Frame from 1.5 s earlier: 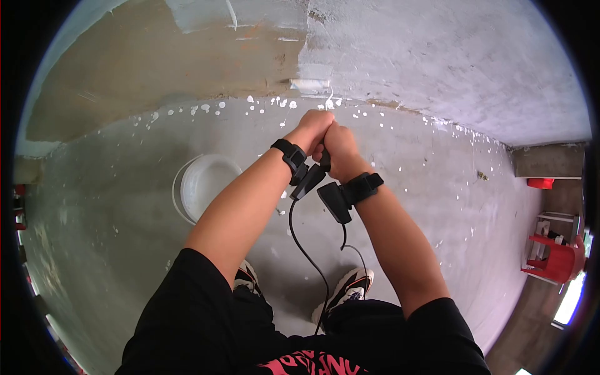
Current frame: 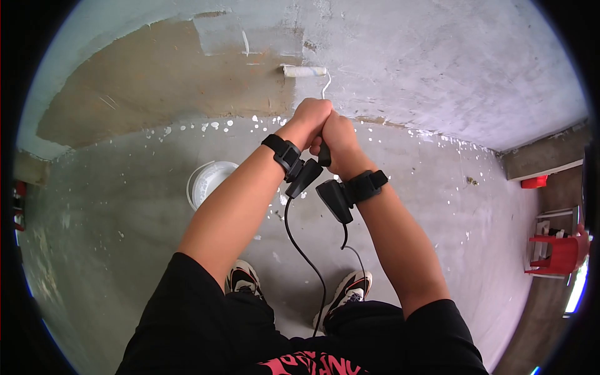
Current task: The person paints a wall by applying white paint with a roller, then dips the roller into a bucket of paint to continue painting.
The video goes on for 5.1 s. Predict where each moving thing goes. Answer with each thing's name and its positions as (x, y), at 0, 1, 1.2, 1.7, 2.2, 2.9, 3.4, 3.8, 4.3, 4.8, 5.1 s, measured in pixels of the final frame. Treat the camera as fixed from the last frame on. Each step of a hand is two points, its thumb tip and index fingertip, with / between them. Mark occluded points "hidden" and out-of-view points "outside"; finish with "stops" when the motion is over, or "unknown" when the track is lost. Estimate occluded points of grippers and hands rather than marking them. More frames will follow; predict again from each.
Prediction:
small paint roller with black handle: (324, 94) (341, 53) (337, 57) (323, 86) (343, 80) (327, 91) (330, 85) stops
left hand: (330, 110)/(330, 121) (343, 77)/(348, 95) (339, 80)/(342, 101) (325, 108)/(329, 125) (342, 186)/(322, 196) (333, 214)/(324, 213) (338, 215)/(326, 211) (333, 215)/(322, 212) (332, 218)/(321, 214) stops
right hand: (327, 113)/(316, 125) (352, 88)/(329, 104) (344, 95)/(324, 113) (329, 121)/(314, 136) (364, 129)/(377, 126) (351, 114)/(365, 122) (349, 113)/(363, 121) (348, 111)/(360, 120) (351, 111)/(364, 121) stops

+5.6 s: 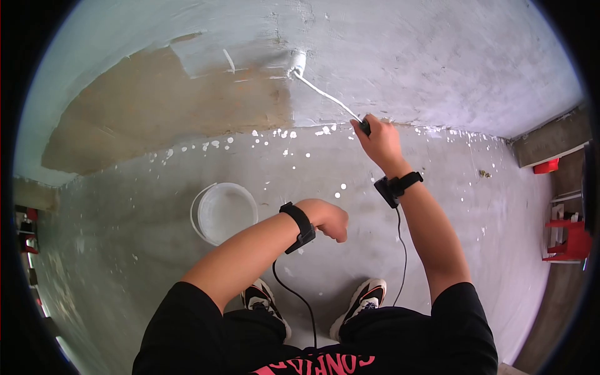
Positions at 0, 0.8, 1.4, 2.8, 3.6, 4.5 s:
small paint roller with black handle: (325, 95) (346, 87) (348, 92) (321, 85) (321, 84) (325, 77)
left hand: (334, 236)/(327, 230) (339, 242)/(331, 239) (339, 245)/(336, 241) (334, 243)/(324, 239) (336, 246)/(327, 243) (336, 247)/(327, 244)
right hand: (353, 123)/(368, 131) (364, 135)/(373, 130) (352, 140)/(355, 142) (337, 121)/(342, 133) (341, 118)/(344, 134) (345, 115)/(351, 129)

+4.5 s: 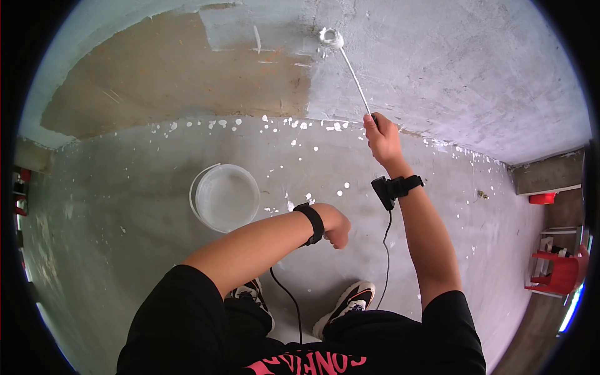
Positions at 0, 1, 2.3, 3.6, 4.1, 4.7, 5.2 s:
small paint roller with black handle: (352, 73) (356, 80) (368, 92) (363, 78) (313, 60) (325, 110) (303, 160)
white plastic paint bucket: (227, 198) (227, 198) (227, 198) (246, 184) (284, 199) (246, 195) (239, 185)
left hand: (336, 245)/(327, 240) (330, 246)/(330, 243) (280, 105)/(292, 92) (243, 181)/(229, 181) (294, 190)/(270, 173) (253, 191)/(250, 185) (228, 190)/(230, 181)
right hand: (367, 115)/(369, 129) (338, 120)/(345, 138) (363, 136)/(369, 150) (353, 165)/(362, 157) (318, 133)/(323, 133) (329, 180)/(324, 177) (299, 224)/(312, 221)

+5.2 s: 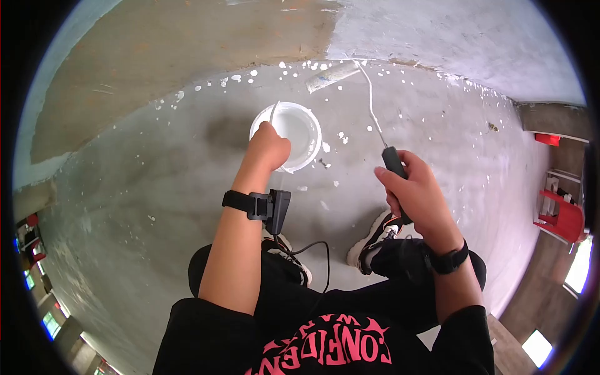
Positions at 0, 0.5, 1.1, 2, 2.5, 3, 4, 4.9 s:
small paint roller with black handle: (371, 108) (371, 73) (360, 46) outside outside outside (468, 9) outside
left hand: (276, 145)/(272, 135) (285, 140)/(272, 131) (303, 142)/(285, 139) (309, 135)/(294, 136) (308, 130)/(292, 131) (308, 130)/(289, 129) (316, 137)/(292, 132) (313, 138)/(294, 132)
right hand: (381, 168)/(383, 163) (401, 120)/(406, 115) (365, 83)/(368, 96) (386, 55)/(380, 67) (390, 49)/(386, 58) (393, 38)/(392, 35) (483, 81)/(494, 63) outside

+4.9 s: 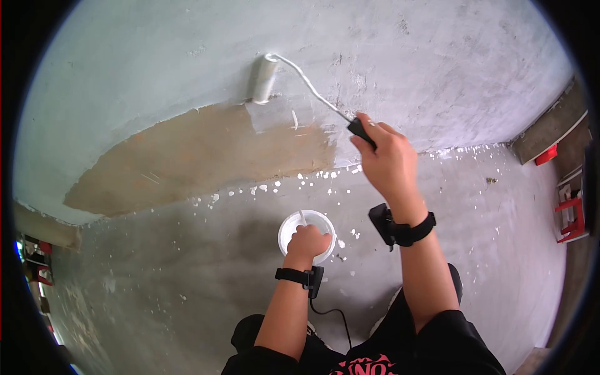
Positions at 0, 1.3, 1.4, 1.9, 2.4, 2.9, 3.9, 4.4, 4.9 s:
small paint roller with black handle: (312, 90) (262, 111) (309, 107) (360, 111) (354, 141) (356, 184) (322, 233) (322, 239) (329, 239)
left hand: (327, 237)/(313, 234) (329, 233)/(320, 228) (327, 233)/(316, 229) (319, 238)/(311, 235) (311, 231)/(296, 231) (287, 248)/(280, 248) (301, 247)/(299, 241) (308, 246)/(301, 241) (305, 242)/(291, 242)
right hand: (356, 138)/(358, 118) (316, 140)/(313, 120) (357, 144)/(356, 122) (397, 153)/(400, 136) (394, 172)/(397, 159) (389, 205)/(399, 197) (358, 244)/(356, 232) (345, 251)/(345, 251) (345, 254)/(343, 252)

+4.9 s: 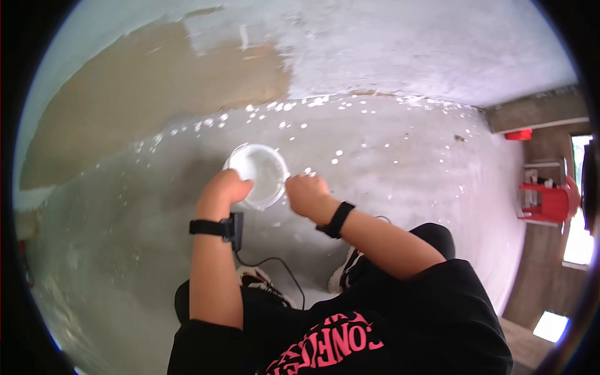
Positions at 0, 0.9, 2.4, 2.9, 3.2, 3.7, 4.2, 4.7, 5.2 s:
small paint roller with black handle: (279, 178) (276, 181) (283, 170) (281, 172) (282, 173) (280, 173) (298, 154) (307, 153) (307, 136)
left hand: (251, 182)/(235, 183) (244, 181)/(232, 183) (244, 181)/(235, 180) (244, 182)/(236, 180) (244, 182)/(235, 182) (243, 184)/(234, 183) (242, 185)/(234, 185) (232, 191)/(230, 189) (236, 188)/(231, 188)
right hand: (298, 196)/(296, 194) (299, 208)/(309, 205) (326, 198)/(325, 185) (326, 198)/(323, 185) (327, 197)/(324, 185) (326, 195)/(327, 187) (345, 171)/(348, 179) (353, 166)/(356, 174) (348, 163)/(347, 154)

